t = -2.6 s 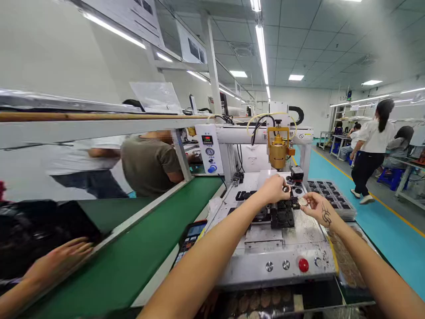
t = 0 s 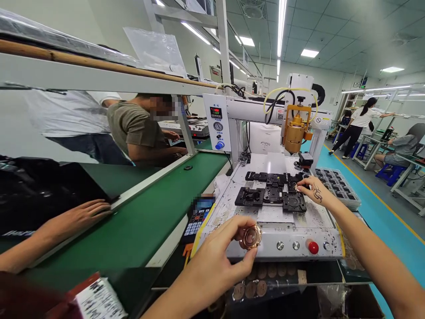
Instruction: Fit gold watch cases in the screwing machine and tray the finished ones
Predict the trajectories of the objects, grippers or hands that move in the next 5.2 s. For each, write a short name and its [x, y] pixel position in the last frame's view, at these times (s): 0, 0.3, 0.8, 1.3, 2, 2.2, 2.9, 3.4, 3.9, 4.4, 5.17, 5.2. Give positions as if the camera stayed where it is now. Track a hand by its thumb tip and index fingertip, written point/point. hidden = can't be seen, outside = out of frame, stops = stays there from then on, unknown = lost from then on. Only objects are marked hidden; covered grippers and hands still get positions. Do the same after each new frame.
gold watch case: [250, 237] [254, 248] [263, 284] [260, 294] [258, 296] [258, 296] [258, 305] [258, 303] [265, 307] [253, 316] outside outside
gold watch case: [298, 187] [299, 186] [290, 180] stops
round watch case back: hidden hidden hidden hidden hidden hidden hidden hidden [287, 302] [281, 315] outside outside
left hand: [249, 247]/[255, 229] [250, 260]/[256, 241] [260, 303]/[264, 278] [261, 311]/[261, 287] [260, 312]/[259, 287] [260, 312]/[259, 287] outside/[263, 301] outside/[262, 299] outside/[266, 296] [248, 312]/[260, 292] outside/[260, 297] outside/[260, 297]
right hand: [298, 187]/[297, 187] [297, 185]/[298, 186] [331, 242]/[331, 237] [331, 246]/[331, 239] [333, 246]/[332, 240] [333, 246]/[332, 239] [268, 289]/[263, 282] [274, 318]/[263, 318] [288, 300]/[286, 293] [282, 304]/[288, 317] [267, 316]/outside [266, 317]/outside

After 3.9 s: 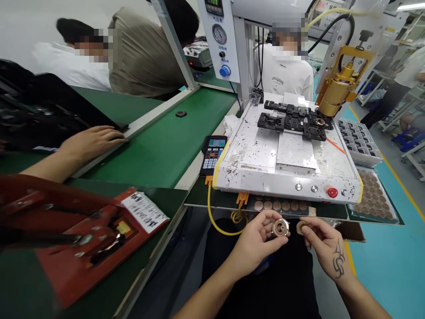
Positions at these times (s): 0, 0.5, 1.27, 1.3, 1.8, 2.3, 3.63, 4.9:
gold watch case: [281, 229] [271, 236] [270, 244] [270, 244] [271, 246] [272, 244] [260, 249] outside
round watch case back: [301, 228] [296, 236] [281, 243] [281, 243] [277, 245] [278, 243] [268, 241] [130, 231]
left hand: [288, 239]/[281, 221] [271, 232]/[277, 219] [270, 242]/[279, 222] [270, 243]/[279, 223] [273, 244]/[283, 223] [279, 248]/[286, 225] [269, 247]/[269, 248] unknown
right hand: [302, 227]/[299, 222] [298, 230]/[301, 237] [286, 236]/[291, 246] [286, 236]/[290, 246] [283, 239]/[288, 248] [284, 238]/[287, 249] [270, 243]/[273, 245] [137, 242]/[121, 231]

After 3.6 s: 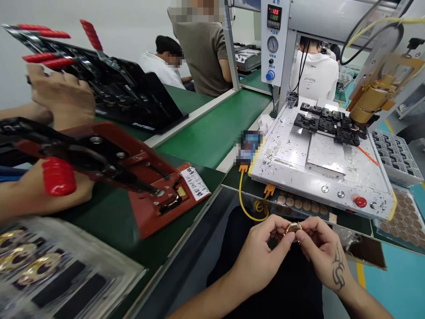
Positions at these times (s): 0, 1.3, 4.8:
gold watch case: [294, 229] [140, 213] [57, 268]
gold watch case: [171, 203] [171, 203] outside
round watch case back: [294, 229] [192, 192] hidden
red-handled toggle press lever: [58, 176] outside [54, 173]
left hand: [294, 234]/[293, 235] outside outside
right hand: [296, 230]/[297, 234] [196, 202]/[187, 191] [226, 254]/[219, 257]

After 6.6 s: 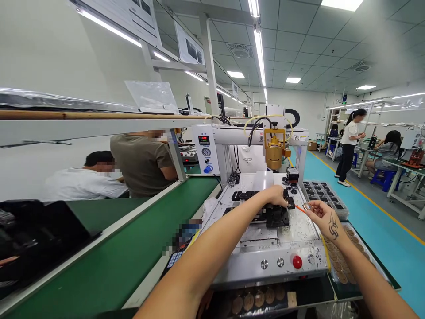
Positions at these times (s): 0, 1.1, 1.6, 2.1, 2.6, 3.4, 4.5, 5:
gold watch case: [286, 197] [254, 200] [227, 234] [221, 267] outside outside outside outside
gold watch case: [307, 206] [282, 199] [281, 201] [271, 200] stops
left hand: [287, 205]/[284, 201] [255, 209]/[256, 202] [226, 244]/[232, 229] [222, 282]/[227, 258] outside outside outside outside
right hand: [304, 209]/[307, 205] [282, 204]/[283, 202] [283, 203]/[283, 204] [295, 204]/[296, 207] [298, 284]/[300, 280] outside outside outside

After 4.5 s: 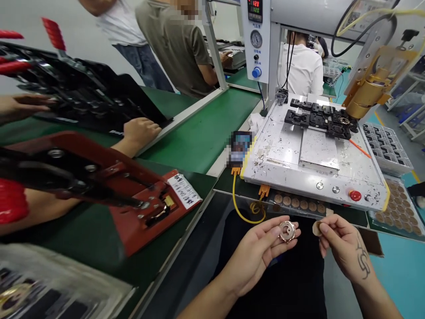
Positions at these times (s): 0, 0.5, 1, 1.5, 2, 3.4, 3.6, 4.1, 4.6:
round watch case back: [317, 229] [316, 239] [312, 238] [309, 237] [308, 236] [306, 231] [310, 231] stops
right hand: [320, 225]/[320, 228] [319, 232]/[322, 241] [316, 232]/[320, 242] [313, 229]/[317, 240] [312, 231]/[315, 241] [310, 226]/[313, 236] [315, 225]/[317, 235] [313, 227]/[315, 236] [313, 228]/[315, 238]

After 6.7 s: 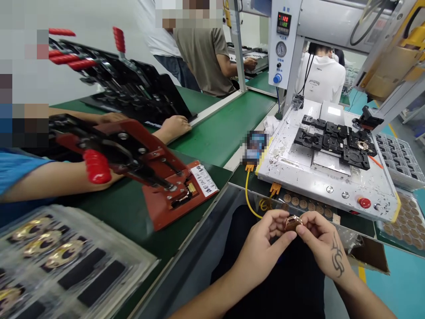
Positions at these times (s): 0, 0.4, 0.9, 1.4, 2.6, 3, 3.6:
gold watch case: [182, 197] [182, 197] [182, 197] [182, 197] [64, 244] [22, 253] [110, 252]
gold watch case: [293, 222] [280, 226] [205, 247] [133, 213] [120, 216] outside outside
round watch case back: hidden hidden hidden [146, 209] outside outside hidden
round watch case back: [293, 224] [278, 228] [197, 254] [153, 205] hidden [95, 228] hidden
red-handled toggle press lever: [97, 167] [97, 167] [97, 167] outside [53, 84] outside [30, 181]
left hand: [293, 230]/[290, 217] [280, 229]/[280, 230] [108, 211]/[136, 210] outside [38, 266]/[55, 247] outside [52, 300]/[65, 268]
right hand: [296, 225]/[299, 229] [283, 232]/[282, 216] [248, 222]/[237, 206] [212, 196]/[208, 180] [173, 206]/[178, 201] outside [109, 208]/[48, 199]

